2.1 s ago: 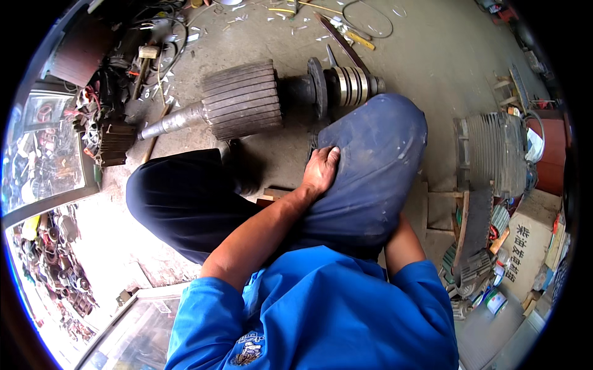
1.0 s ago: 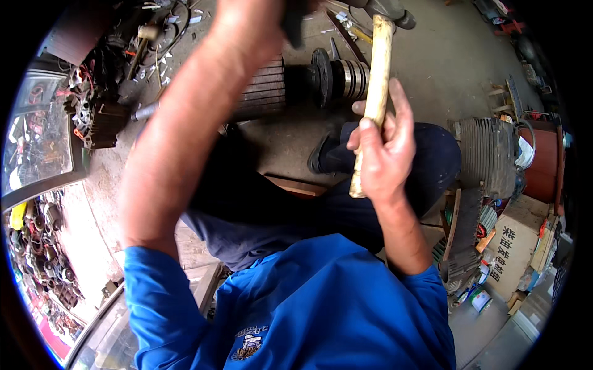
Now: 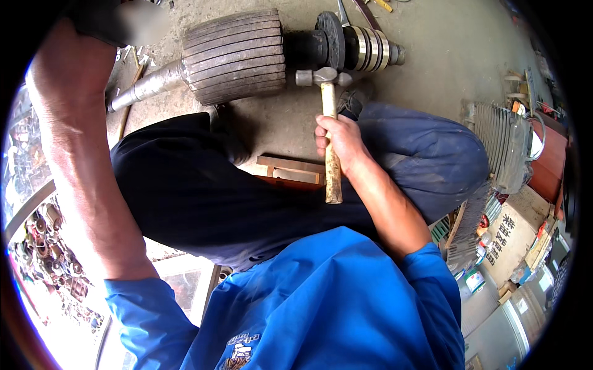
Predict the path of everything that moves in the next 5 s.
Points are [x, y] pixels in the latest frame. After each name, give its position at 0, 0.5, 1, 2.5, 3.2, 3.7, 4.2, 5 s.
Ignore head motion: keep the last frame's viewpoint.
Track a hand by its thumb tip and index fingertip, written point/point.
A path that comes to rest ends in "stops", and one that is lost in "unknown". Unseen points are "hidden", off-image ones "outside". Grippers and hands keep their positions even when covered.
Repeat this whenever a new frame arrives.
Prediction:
ball-peen hammer with pale wooden handle: [330, 127] [332, 117] [330, 111] [330, 104] [322, 93] [321, 92] [323, 74] [336, 73]
flat grey saw blade piece: [100, 20] [88, 25] [85, 35] [84, 29] [90, 21] [79, 33] [77, 34] [77, 106]
right hand: [317, 116]/[319, 121] [319, 108]/[319, 109] [317, 104]/[318, 102] [314, 96]/[317, 95] [304, 85]/[306, 81] [305, 84]/[306, 83] [306, 65]/[310, 67] [319, 71]/[323, 62]

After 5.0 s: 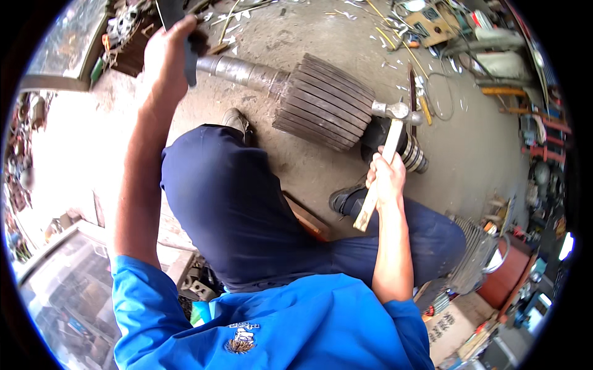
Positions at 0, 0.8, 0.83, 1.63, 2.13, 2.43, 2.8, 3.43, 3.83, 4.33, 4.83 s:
ball-peen hammer with pale wooden handle: [385, 162] [298, 49] [294, 50] [284, 66] [288, 47] [300, 53] [285, 70] [274, 86] [266, 94] [274, 103] [265, 114]
flat grey saw blade piece: [182, 32] [206, 126] [206, 124] [207, 123] [207, 122] [207, 116] [212, 113] [211, 120] [209, 118] [215, 119] [215, 121]
left hand: [190, 18]/[198, 27] [210, 126]/[216, 125] [210, 125]/[216, 124] [214, 121]/[219, 119] [216, 120]/[221, 119] [215, 116]/[220, 115] [220, 112]/[226, 111] [219, 118]/[224, 117] [218, 116]/[224, 115] [221, 119]/[226, 118] [223, 118]/[228, 118]
right hand: [376, 155]/[378, 149] [335, 51]/[301, 37] [331, 49]/[299, 38] [307, 51]/[272, 50] [316, 37]/[281, 35] [327, 39]/[292, 35] [307, 53]/[273, 50] [281, 62]/[263, 66] [276, 68]/[258, 73] [268, 80]/[244, 90] [262, 95]/[265, 101]

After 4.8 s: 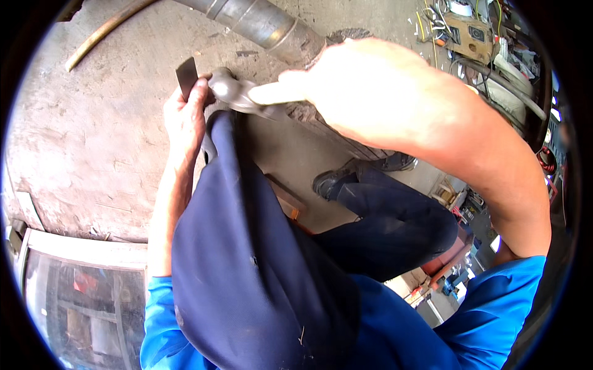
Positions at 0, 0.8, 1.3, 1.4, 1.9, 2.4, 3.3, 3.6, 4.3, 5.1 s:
ball-peen hammer with pale wooden handle: [283, 92] [536, 202] [401, 187] hidden hidden hidden [334, 216] stops
flat grey saw blade piece: [188, 80] [148, 66] outside [481, 70] [497, 182] [392, 118] [383, 75] [383, 88] [417, 133] [362, 179]
left hand: [202, 78]/[208, 74] [159, 48]/[167, 40] [479, 23]/outside [499, 91]/[464, 51] [516, 189]/[500, 181] [437, 39]/[395, 7] [333, 146]/[335, 83] [318, 159]/[329, 99] [334, 180]/[358, 167] [311, 177]/[335, 169]
right hand: [317, 88]/[306, 88] [468, 144]/[476, 117] [383, 190]/[388, 187] [371, 187]/[375, 184] [464, 204]/[462, 178] [392, 134]/[387, 142] [388, 99]/[393, 94] [382, 116]/[389, 114] [423, 159]/[433, 154] [352, 197]/[350, 182]

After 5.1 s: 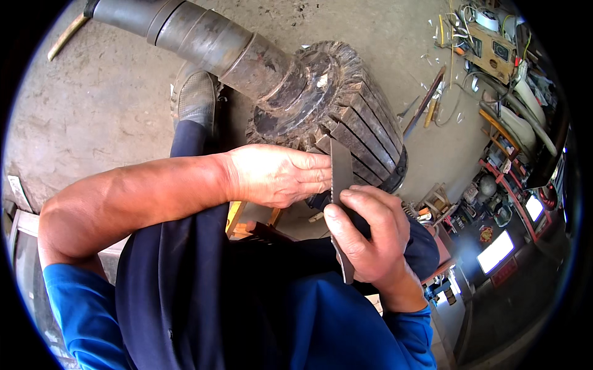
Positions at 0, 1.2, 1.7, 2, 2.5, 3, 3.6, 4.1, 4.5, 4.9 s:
flat grey saw blade piece: [342, 205] [377, 173] [364, 177] [337, 177] [380, 174] [352, 187] [363, 178] [342, 198] [384, 183] [396, 185]
left hand: [291, 185]/[319, 179] [293, 187]/[331, 181] [281, 187]/[318, 181] [281, 183]/[312, 176] [286, 183]/[328, 179] [279, 187]/[322, 178] [285, 175]/[319, 170] [267, 183]/[302, 176] [278, 177]/[304, 170] [273, 164]/[305, 159]
right hand: [328, 223]/[327, 209] [374, 181]/[377, 165] [354, 175]/[361, 159] [328, 171]/[336, 155] [376, 180]/[380, 169] [347, 184]/[356, 171] [356, 176]/[362, 170] [339, 189]/[348, 180] [378, 186]/[375, 179] [386, 183]/[384, 177]

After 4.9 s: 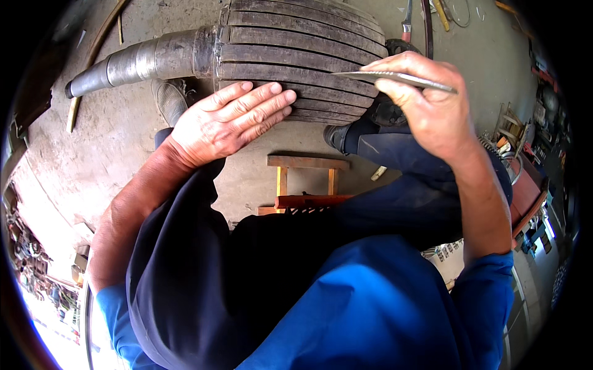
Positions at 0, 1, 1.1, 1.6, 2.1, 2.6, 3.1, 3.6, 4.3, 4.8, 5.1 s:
flat grey saw blade piece: [394, 79] [386, 103] [394, 94] [306, 79] [302, 41] [311, 71] [291, 42] [309, 66] [329, 70] [304, 90] [279, 115]
left hand: [253, 122]/[284, 103] [240, 119]/[202, 58] [240, 119]/[202, 57] [253, 126]/[214, 63] [260, 128]/[222, 63] [258, 131]/[239, 69] [262, 120]/[241, 67] [261, 121]/[239, 65] [259, 120]/[247, 59] [260, 124]/[231, 58] [260, 125]/[234, 63]
right hand: [379, 82]/[372, 76] [384, 101]/[380, 91] [385, 98]/[381, 86] [306, 85]/[298, 71] [286, 51]/[278, 47] [297, 79]/[285, 63] [280, 49]/[264, 39] [305, 73]/[273, 52] [310, 84]/[309, 38] [294, 106]/[283, 78] [280, 123]/[262, 91]

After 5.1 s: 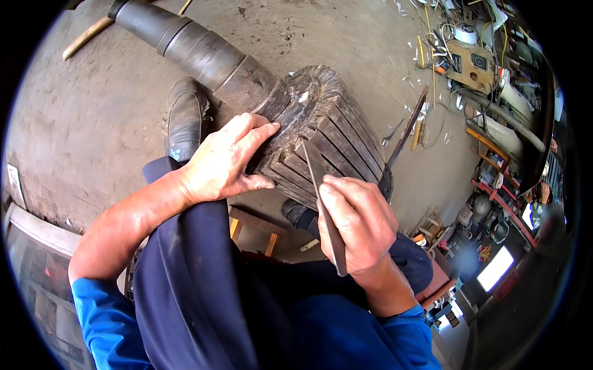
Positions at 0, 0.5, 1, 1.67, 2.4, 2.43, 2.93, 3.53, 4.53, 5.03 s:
flat grey saw blade piece: [325, 205] [318, 202] [338, 166] [338, 168] [342, 196] [340, 190] [343, 198] [329, 176] [329, 185] [366, 215]
left hand: [264, 186]/[277, 123] [264, 189]/[280, 127] [269, 184]/[279, 126] [266, 188]/[278, 127] [256, 190]/[268, 132] [256, 189]/[268, 132] [257, 189]/[266, 130] [257, 187]/[255, 133] [251, 187]/[248, 131] [247, 177]/[243, 126]
right hand: [319, 208]/[325, 184] [313, 203]/[315, 180] [335, 174]/[325, 152] [330, 171]/[322, 152] [335, 197]/[333, 175] [334, 194]/[331, 171] [343, 213]/[346, 191] [350, 199]/[356, 203] [358, 213]/[362, 208] [377, 234]/[381, 226]

